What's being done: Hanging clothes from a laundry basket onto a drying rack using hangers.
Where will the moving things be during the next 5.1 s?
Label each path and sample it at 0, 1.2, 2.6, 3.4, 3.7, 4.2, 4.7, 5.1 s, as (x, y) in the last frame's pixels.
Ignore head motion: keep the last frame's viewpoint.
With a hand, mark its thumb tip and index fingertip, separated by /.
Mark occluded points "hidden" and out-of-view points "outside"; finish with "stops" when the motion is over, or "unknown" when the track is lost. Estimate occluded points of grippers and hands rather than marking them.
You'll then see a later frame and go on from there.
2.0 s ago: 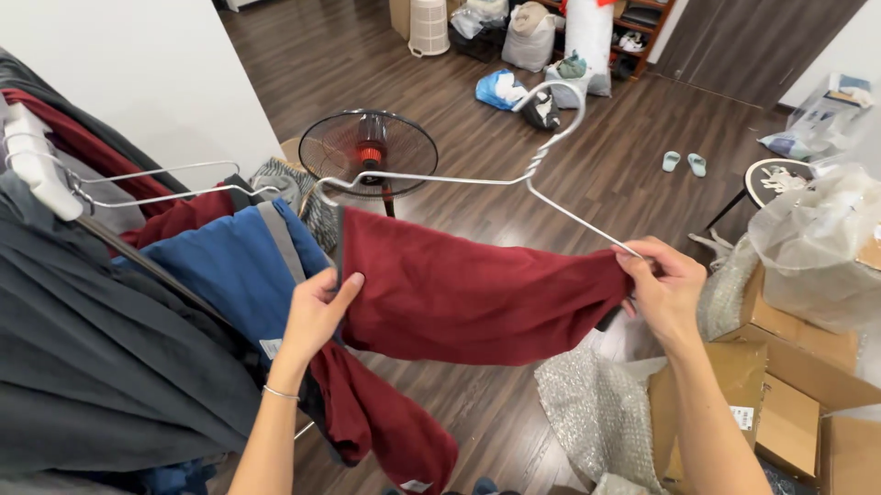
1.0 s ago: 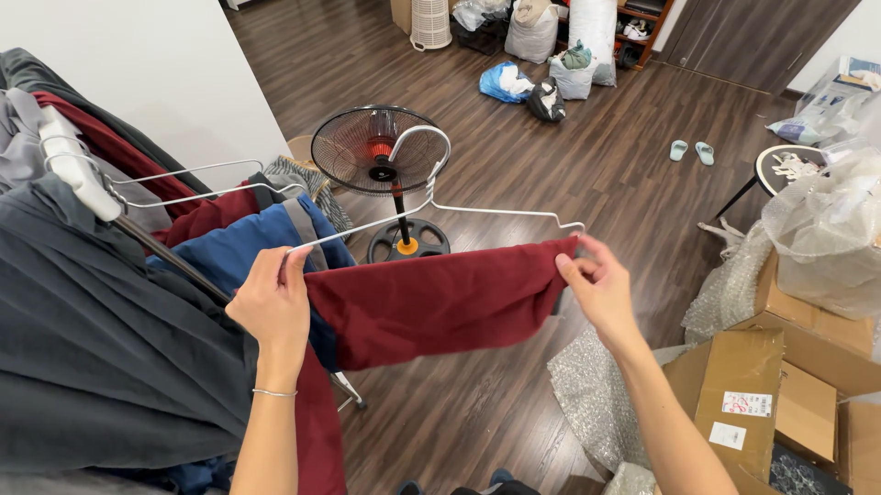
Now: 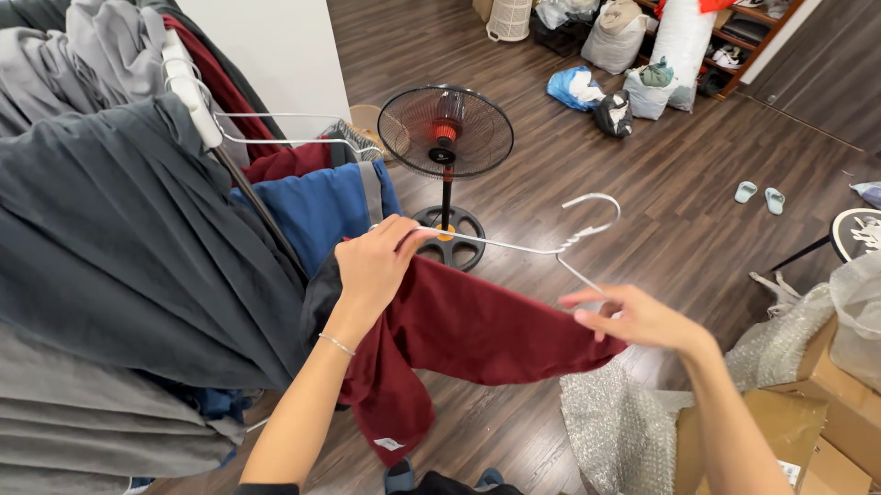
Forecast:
white wire hanger: (557, 253) (541, 216) (680, 248) (641, 261) (631, 252) (626, 232) (573, 245) (544, 235)
maroon garment with grey band and white label: (461, 327) (462, 349) (515, 375) (469, 378) (483, 389) (499, 388) (460, 393) (477, 380)
left hand: (426, 230)/(420, 231) (485, 309)/(535, 283) (395, 319)/(405, 319) (372, 269)/(387, 274) (393, 307)/(411, 297) (375, 390)/(404, 348) (464, 298)/(469, 286) (497, 321)/(493, 282)
right hand: (581, 318)/(566, 302) (494, 309)/(487, 297) (603, 318)/(628, 319) (612, 328)/(608, 334) (611, 316)/(609, 327) (606, 305)/(610, 313) (558, 314)/(551, 317) (520, 313)/(523, 315)

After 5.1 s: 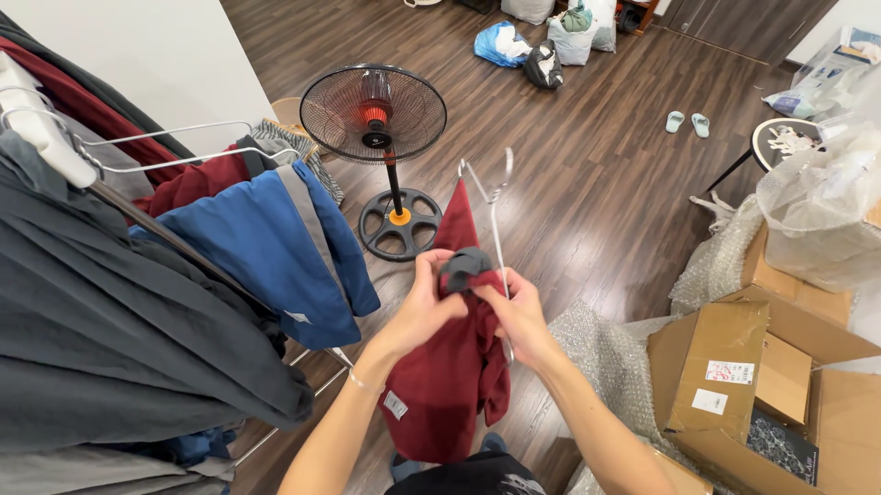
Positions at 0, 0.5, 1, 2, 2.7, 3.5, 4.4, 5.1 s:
white wire hanger: (491, 203) (472, 192) (464, 203) (445, 216) (476, 221) (486, 199) (475, 199) (469, 222)
maroon garment with grey band and white label: (447, 357) (451, 347) (450, 302) (430, 312) (451, 301) (463, 320) (454, 309) (459, 315)
left hand: (458, 297)/(449, 258) (437, 313)/(423, 285) (411, 262)/(401, 234) (441, 210)/(436, 183) (417, 271)/(402, 281) (435, 279)/(444, 290) (411, 277)/(431, 274) (367, 239)/(371, 252)
right hand: (480, 285)/(484, 286) (481, 285)/(478, 264) (514, 274)/(506, 277) (493, 291)/(479, 284) (507, 312)/(502, 276) (524, 293)/(513, 285) (510, 304)/(509, 279) (522, 293)/(506, 278)

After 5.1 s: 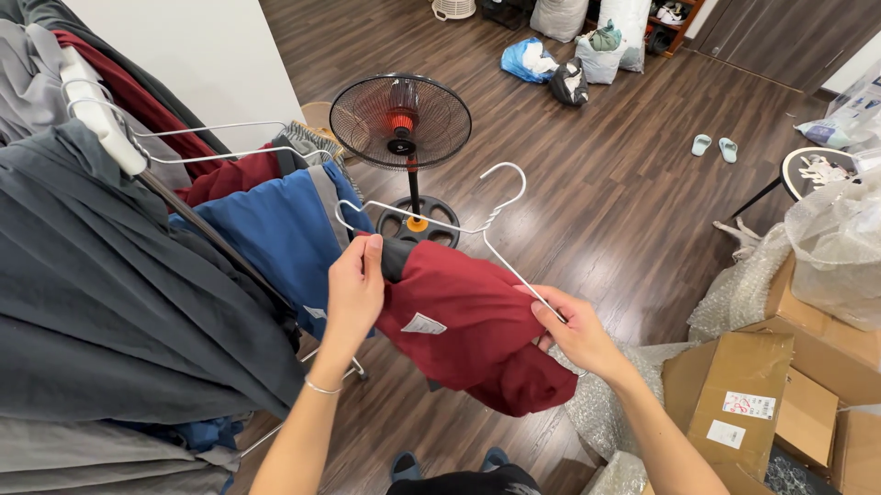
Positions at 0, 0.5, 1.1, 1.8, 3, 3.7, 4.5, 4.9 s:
white wire hanger: (483, 231) (478, 234) (506, 214) (499, 201) (446, 232) (481, 211) (501, 216) (483, 214)
maroon garment with grey band and white label: (468, 323) (468, 335) (468, 317) (442, 278) (460, 322) (475, 313) (459, 308) (446, 302)
left hand: (381, 241)/(384, 255) (436, 291)/(412, 294) (412, 228)/(417, 232) (464, 297)/(430, 275) (456, 265)/(461, 276) (435, 281)/(443, 289) (341, 249)/(341, 247) (334, 241)/(299, 183)
right hand: (533, 306)/(518, 289) (529, 307)/(513, 284) (546, 296)/(526, 283) (547, 284)/(525, 271) (492, 314)/(486, 295) (535, 310)/(531, 302) (571, 298)/(573, 294) (561, 295)/(551, 285)

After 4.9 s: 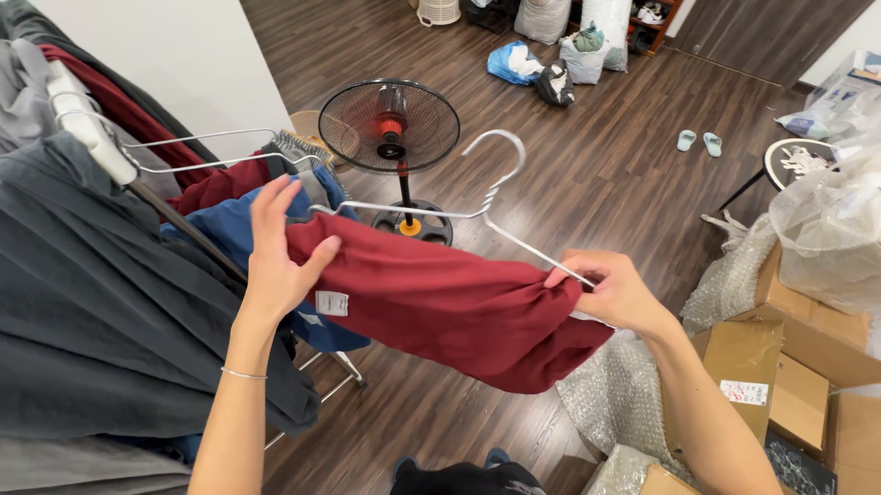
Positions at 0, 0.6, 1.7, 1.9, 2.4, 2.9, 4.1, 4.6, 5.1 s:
white wire hanger: (485, 213) (433, 202) (433, 236) (435, 239) (475, 165) (468, 88) (260, 60) (240, 73) (219, 51)
maroon garment with grey band and white label: (447, 302) (427, 321) (410, 333) (419, 330) (455, 271) (454, 175) (342, 100) (323, 103) (305, 96)
long maroon cloth: (127, 113) (127, 113) (127, 113) (127, 113) (127, 113) (127, 113) (62, 61) (126, 102) (78, 57)
long dark grey cloth: (131, 88) (131, 88) (131, 88) (131, 88) (131, 88) (131, 88) (113, 32) (84, 24) (98, 17)
left hand: (334, 242)/(299, 184) (308, 242)/(285, 266) (290, 255)/(268, 274) (290, 253)/(268, 268) (331, 246)/(316, 243) (360, 230)/(353, 226) (117, 35)/(67, 79) (61, 12)/(50, 48) outside/(58, 17)
right hand: (564, 294)/(553, 284) (557, 244)/(560, 222) (535, 266)/(541, 246) (532, 274)/(528, 282) (555, 189)/(548, 203) (544, 115)/(538, 129) (339, 38)/(344, 53) (321, 49)/(325, 64) (309, 36)/(317, 52)

